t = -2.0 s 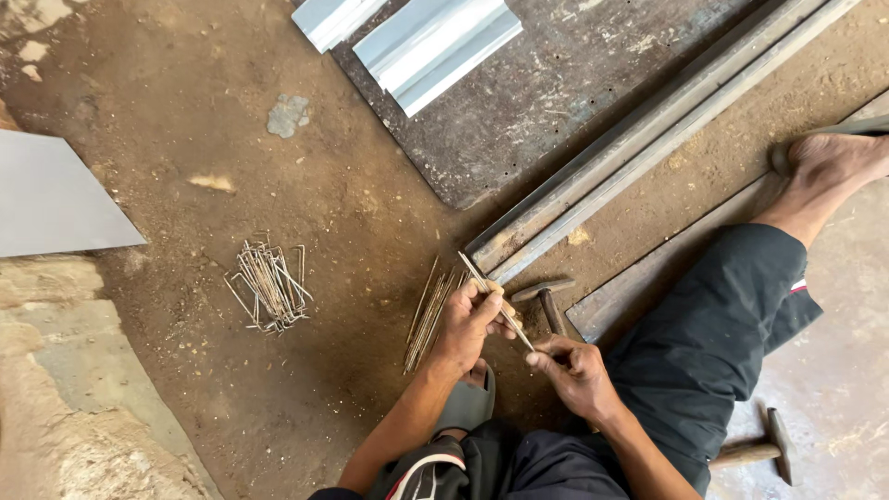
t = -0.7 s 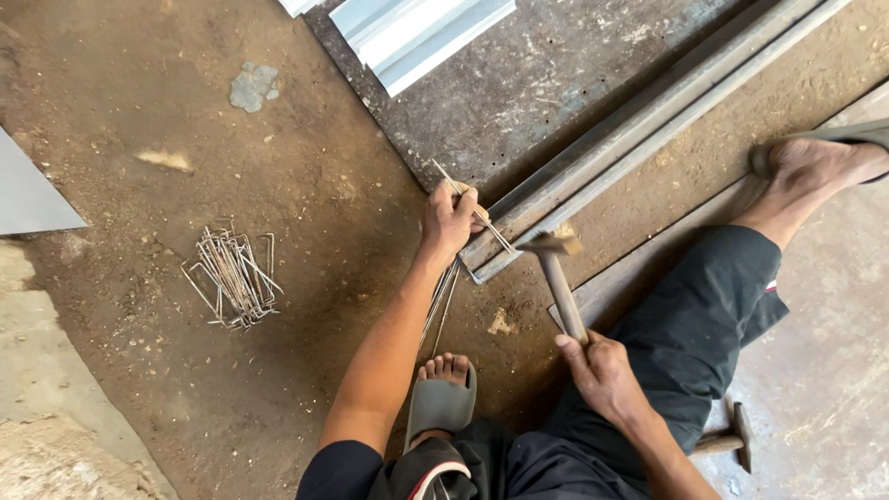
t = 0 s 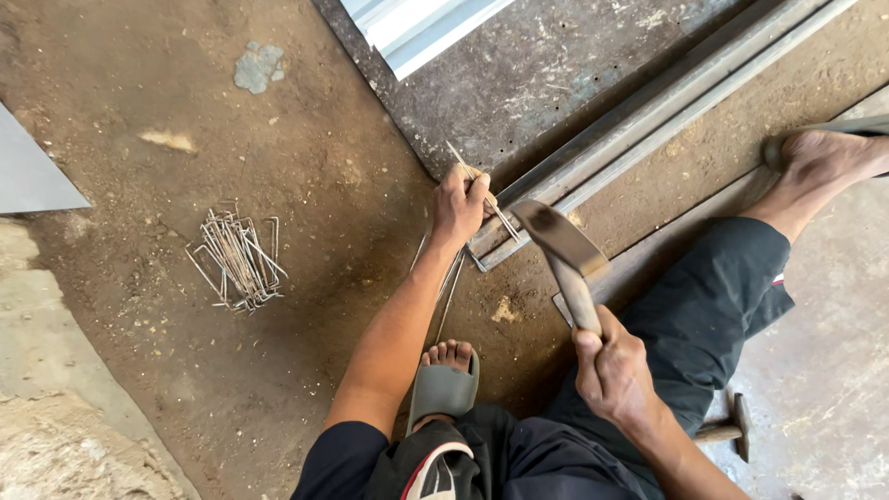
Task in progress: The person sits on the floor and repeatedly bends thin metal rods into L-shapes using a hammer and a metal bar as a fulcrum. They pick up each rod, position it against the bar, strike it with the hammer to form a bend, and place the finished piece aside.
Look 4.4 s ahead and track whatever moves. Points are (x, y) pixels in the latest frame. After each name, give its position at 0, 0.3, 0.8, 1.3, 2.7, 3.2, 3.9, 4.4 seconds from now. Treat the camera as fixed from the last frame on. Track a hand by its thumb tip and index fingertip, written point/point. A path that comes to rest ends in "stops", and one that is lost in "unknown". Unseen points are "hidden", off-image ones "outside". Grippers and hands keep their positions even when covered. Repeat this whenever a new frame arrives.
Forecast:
wooden-handled hammer: (575, 289) (573, 277) (549, 266) (593, 295) (567, 328) (565, 338) stops
small bunch of thin metal rods: (482, 190) (483, 190) (483, 186) (486, 190) (435, 196) (490, 268) (511, 288) (497, 293)
left hand: (486, 175)/(480, 180) (489, 174)/(483, 180) (490, 173)/(481, 178) (493, 178)/(482, 183) (433, 180)/(437, 193) (473, 258)/(469, 257) (518, 285)/(520, 279) (488, 274)/(492, 273)
right hand: (583, 316)/(580, 327) (580, 315)/(580, 328) (566, 316)/(576, 327) (586, 311)/(585, 308) (543, 330)/(572, 340) (553, 287)/(539, 288) (532, 323)/(531, 342) (520, 355)/(518, 335)

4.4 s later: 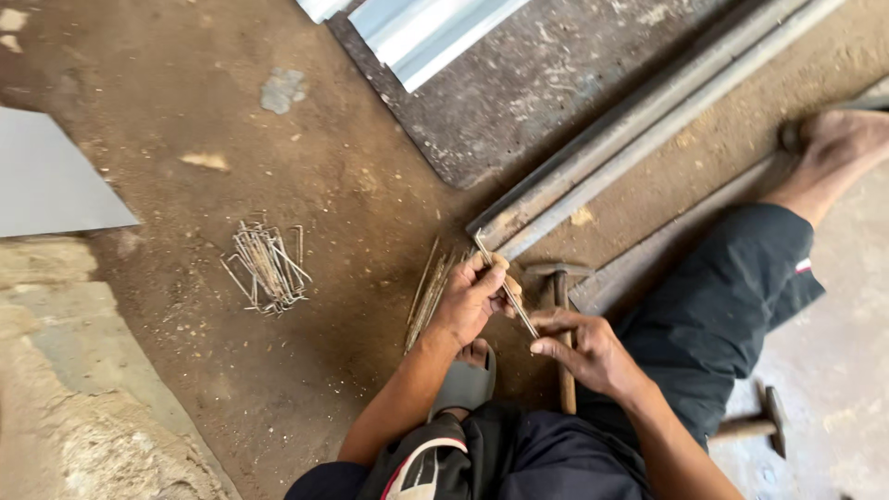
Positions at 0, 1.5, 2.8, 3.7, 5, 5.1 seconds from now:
wooden-handled hammer: (563, 319) (550, 250) (551, 247) (563, 252) (567, 318) (567, 318)
small bunch of thin metal rods: (507, 287) (492, 195) (496, 192) (494, 190) hidden hidden
left hand: (497, 269)/(501, 268) (490, 181)/(489, 185) (499, 184)/(490, 186) (500, 182)/(490, 185) (447, 292)/(416, 272) (440, 290)/(424, 278)
right hand: (532, 348)/(529, 329) (578, 316)/(584, 329) (574, 303)/(589, 323) (584, 308)/(595, 331) (552, 347)/(581, 360) (552, 348)/(583, 364)

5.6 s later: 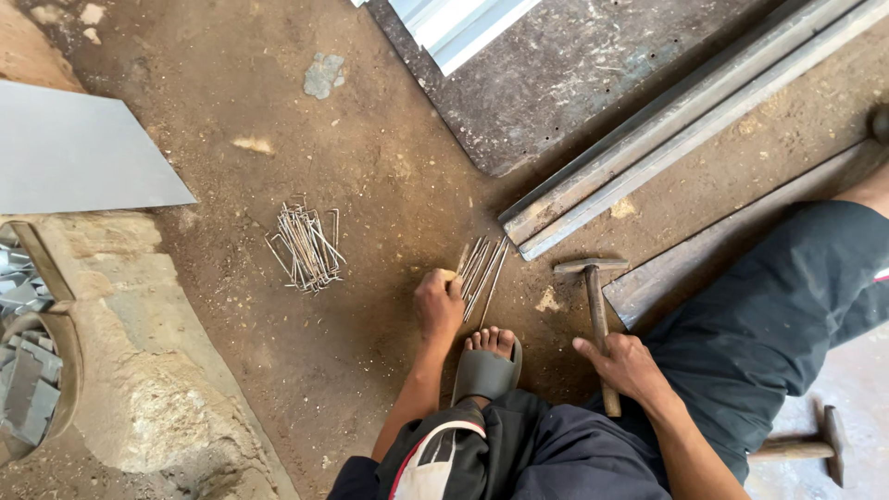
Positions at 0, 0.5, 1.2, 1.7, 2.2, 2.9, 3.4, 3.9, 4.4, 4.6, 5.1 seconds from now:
wooden-handled hammer: (599, 317) (599, 314) (599, 314) (612, 274) (602, 251) (625, 258) (585, 242) (610, 284) (583, 244) (595, 256) (626, 257)
small bunch of thin metal rods: (453, 278) (536, 278) (513, 245) (520, 182) (523, 178) (524, 174) (523, 169) (523, 173) (521, 170) (523, 174) (500, 181)
left hand: (457, 277)/(451, 276) (534, 270)/(541, 265) (512, 235)/(515, 242) (525, 173)/(522, 174) (528, 168)/(524, 171) (530, 166)/(523, 170) (533, 167)/(523, 171) (532, 170)/(522, 173) (534, 169)/(523, 174) (534, 169)/(523, 173) (511, 170)/(507, 181)
right hand: (573, 340)/(605, 357) (558, 324)/(560, 350) (575, 336)/(596, 328) (612, 313)/(622, 342) (613, 301)/(619, 322) (621, 293)/(623, 312) (599, 298)/(619, 320) (615, 305)/(615, 308) (604, 300)/(618, 313) (613, 298)/(620, 307) (625, 305)/(626, 346)

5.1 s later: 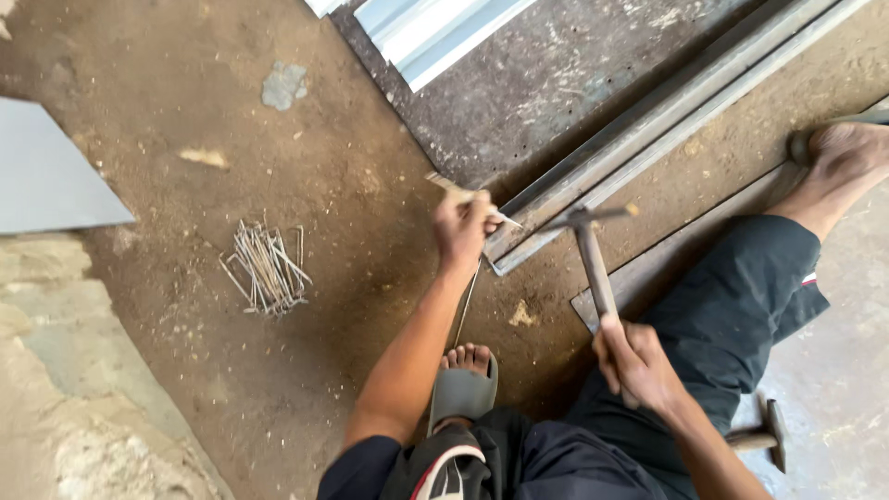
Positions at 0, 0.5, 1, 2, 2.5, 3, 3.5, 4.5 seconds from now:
wooden-handled hammer: (597, 275) (562, 336) (562, 336) (562, 336) (572, 323) (577, 280) (570, 276) (563, 265)
small bunch of thin metal rods: (474, 201) (486, 234) (528, 314) (518, 295) (494, 200) stops
left hand: (485, 191)/(481, 202) (491, 225)/(489, 237) (524, 328)/(523, 305) (518, 288)/(523, 286) (501, 191)/(498, 193) (503, 194)/(501, 196) stops
right hand: (596, 320)/(598, 360) (561, 317)/(563, 304) (556, 314)/(545, 335) (538, 359)/(542, 344) (562, 345)/(565, 363) (597, 327)/(600, 345) (589, 321)/(591, 318) (581, 311)/(593, 325)

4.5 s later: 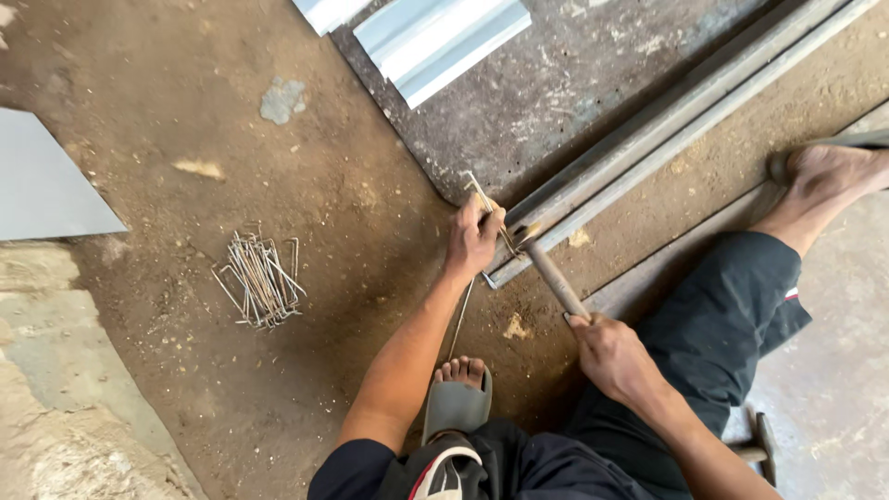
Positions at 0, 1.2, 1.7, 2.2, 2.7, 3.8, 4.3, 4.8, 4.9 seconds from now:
wooden-handled hammer: (556, 281) (554, 278) (556, 346) (552, 344) (555, 347) stops
small bunch of thin metal rods: (492, 212) (491, 211) (434, 215) (248, 266) hidden hidden hidden hidden hidden
small bunch of thin metal rods: hidden hidden hidden hidden hidden hidden (429, 310) (421, 287) (463, 286)
left hand: (501, 211)/(495, 213) (504, 212)/(494, 213) (439, 201)/(436, 210) (261, 266)/(252, 264) (446, 312)/(420, 292) (438, 311)/(427, 305) (432, 310)/(425, 313) (420, 288)/(421, 293) (457, 275)/(459, 284)
right hand: (573, 326)/(585, 340) (576, 330)/(591, 351) (550, 383)/(572, 408) (541, 383)/(555, 385) (542, 374)/(570, 387) (536, 367)/(567, 380) (537, 369)/(566, 381) (535, 355)/(553, 364) (521, 353)/(531, 364)

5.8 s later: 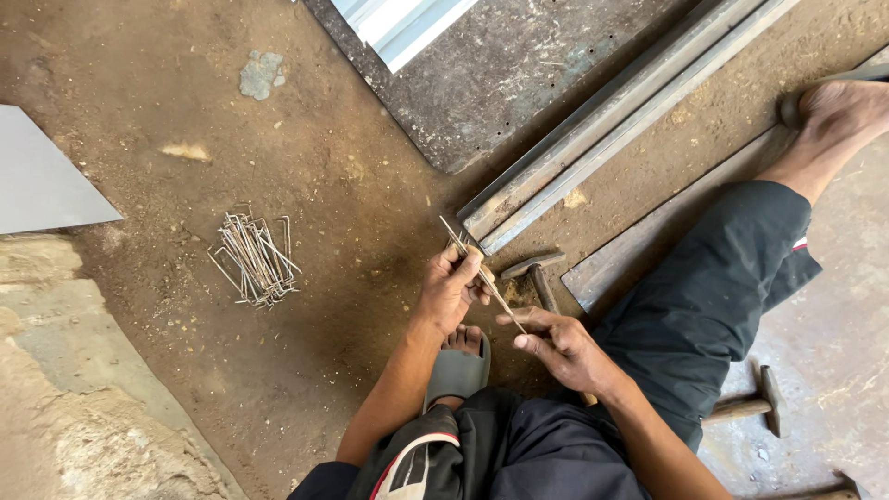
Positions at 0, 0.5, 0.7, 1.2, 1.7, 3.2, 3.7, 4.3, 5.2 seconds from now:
wooden-handled hammer: (550, 306) (553, 310) (555, 307) (549, 248) (544, 251) (543, 236) (539, 235) (562, 311) (562, 311)
small bunch of thin metal rods: (483, 275) (450, 202) (469, 177) (471, 177) (473, 177) (473, 175) (469, 172) (452, 204) (523, 280)
left hand: (473, 254)/(478, 257) (460, 201)/(461, 209) (480, 168)/(477, 171) (481, 175)/(479, 177) (483, 174)/(480, 176) (484, 178)/(474, 176) (483, 176)/(475, 175) (465, 199)/(463, 211) (529, 275)/(522, 265)
right hand: (519, 342)/(509, 326) (542, 323)/(562, 330) (548, 320)/(566, 349) (568, 296)/(578, 321) (559, 292)/(574, 311) (563, 287)/(575, 302) (568, 288)/(586, 313) (539, 289)/(545, 272) (559, 285)/(541, 282)

